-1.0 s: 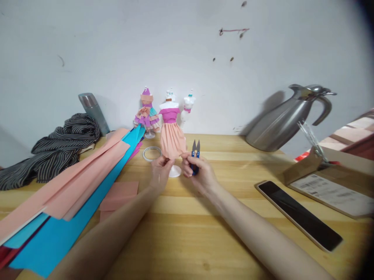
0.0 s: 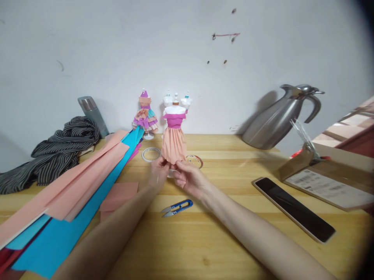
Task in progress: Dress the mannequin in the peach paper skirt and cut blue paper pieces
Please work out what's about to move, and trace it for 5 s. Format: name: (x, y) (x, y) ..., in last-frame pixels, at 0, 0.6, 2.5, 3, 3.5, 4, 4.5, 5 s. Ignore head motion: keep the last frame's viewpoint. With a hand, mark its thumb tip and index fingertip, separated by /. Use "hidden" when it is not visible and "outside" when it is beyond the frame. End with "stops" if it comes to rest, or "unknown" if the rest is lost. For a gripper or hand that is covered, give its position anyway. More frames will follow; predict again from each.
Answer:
right hand: (176, 163)/(178, 165) (182, 169)/(181, 175) (173, 183)/(165, 176) (187, 179)/(196, 181) (186, 161)/(189, 162) (187, 159)/(191, 163) (188, 162)/(188, 163) (175, 165)/(180, 169)

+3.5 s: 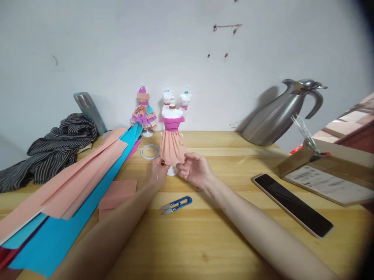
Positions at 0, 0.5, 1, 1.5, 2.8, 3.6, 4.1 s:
right hand: (185, 157)/(188, 159) (186, 156)/(191, 160) (187, 159)/(187, 160) (174, 162)/(179, 166) (173, 167)/(175, 170) (171, 165)/(174, 171) (167, 171)/(168, 173)

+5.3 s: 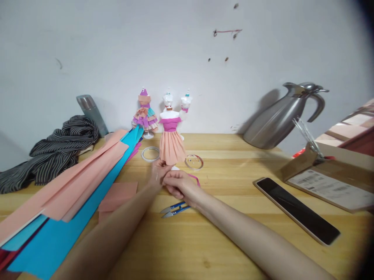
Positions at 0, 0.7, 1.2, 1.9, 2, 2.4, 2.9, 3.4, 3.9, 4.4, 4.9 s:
right hand: (163, 181)/(169, 184) (181, 160)/(187, 162) (185, 157)/(185, 162) (183, 155)/(186, 161) (184, 154)/(185, 160) (182, 158)/(184, 163) (181, 166)/(177, 167) (181, 158)/(182, 166) (175, 164)/(177, 169) (176, 192)/(179, 191) (181, 219)/(179, 208)

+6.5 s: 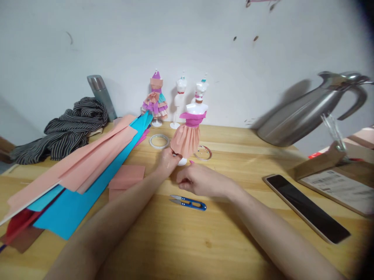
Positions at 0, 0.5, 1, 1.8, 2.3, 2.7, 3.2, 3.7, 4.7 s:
small magenta paper strip: (192, 163) (192, 163) (192, 163) (202, 167) (221, 165) (220, 165) (202, 180) (200, 184) (232, 169)
left hand: (182, 157)/(182, 153) (179, 158)/(179, 161) (184, 157)/(182, 152) stops
right hand: (183, 184)/(182, 190) (170, 171)/(166, 174) (200, 146)/(199, 155) (204, 166)/(203, 168) (219, 164)/(223, 169) (228, 170)/(225, 167) (209, 176)/(207, 181) (200, 181)/(197, 181) (230, 168)/(232, 171)

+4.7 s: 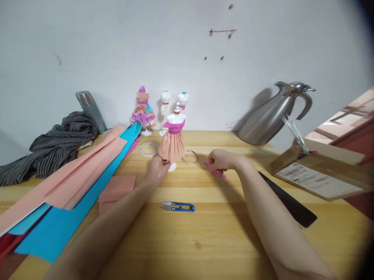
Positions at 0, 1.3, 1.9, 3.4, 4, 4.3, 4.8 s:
small magenta paper strip: (215, 170) (214, 156) stops
left hand: (171, 163)/(170, 160) (151, 126)/(152, 126) (183, 112)/(178, 115) unknown
right hand: (215, 170)/(217, 172) (184, 113)/(180, 106) (193, 125)/(192, 115) (192, 121)/(189, 117) stops

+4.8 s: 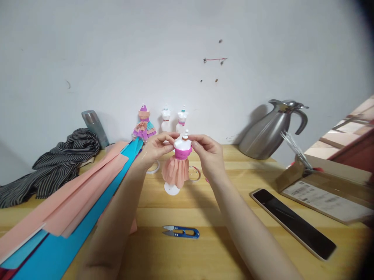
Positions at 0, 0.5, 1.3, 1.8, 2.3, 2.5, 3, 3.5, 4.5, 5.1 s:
left hand: (176, 146)/(175, 147) (184, 154)/(178, 154) (180, 151)/(181, 144) (183, 150)/(184, 143) (182, 150)/(185, 145) (183, 150)/(186, 146) (181, 145)/(177, 145) (182, 146)/(181, 148) (181, 144)/(182, 145) (181, 144)/(183, 144)
right hand: (192, 142)/(188, 139) (191, 144)/(187, 142) (191, 147)/(182, 142) (188, 150)/(182, 142) (196, 154)/(182, 150) (195, 155)/(183, 153) (192, 155)/(188, 161) (194, 158)/(189, 163) (203, 151)/(195, 153) (201, 149)/(196, 147)

